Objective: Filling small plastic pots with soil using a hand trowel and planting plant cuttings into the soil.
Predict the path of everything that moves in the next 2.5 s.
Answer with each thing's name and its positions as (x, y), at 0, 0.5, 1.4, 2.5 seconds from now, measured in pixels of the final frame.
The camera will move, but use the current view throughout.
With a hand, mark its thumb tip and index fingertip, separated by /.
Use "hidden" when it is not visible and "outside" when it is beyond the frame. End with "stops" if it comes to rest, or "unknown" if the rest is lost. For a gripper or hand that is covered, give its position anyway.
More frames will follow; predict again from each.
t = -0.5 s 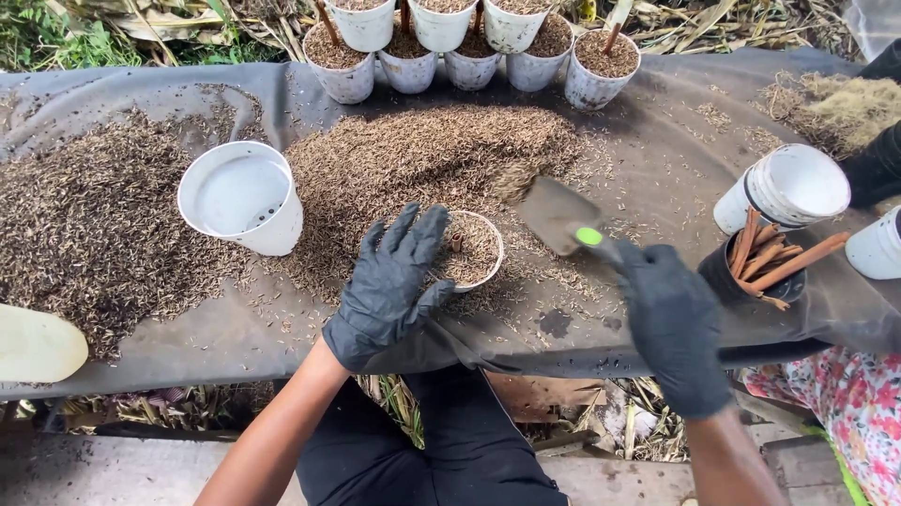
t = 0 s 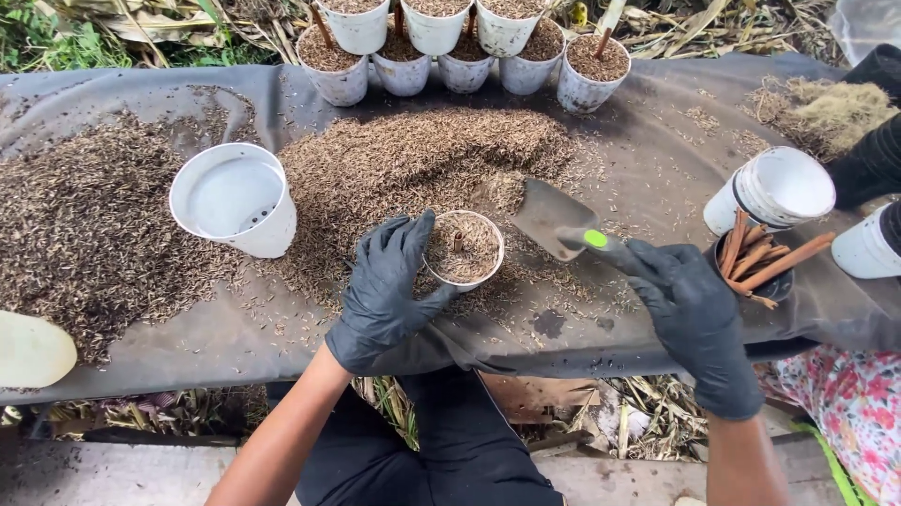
metal hand trowel with grey and green handle: (577, 233) (583, 266) (586, 256) (580, 250)
left hand: (451, 289)/(430, 210) (471, 291)/(451, 205) (486, 292)/(442, 197) (472, 282)/(463, 212)
right hand: (627, 278)/(628, 243) (665, 316)/(650, 272) (675, 296)/(654, 260) (654, 306)/(648, 269)

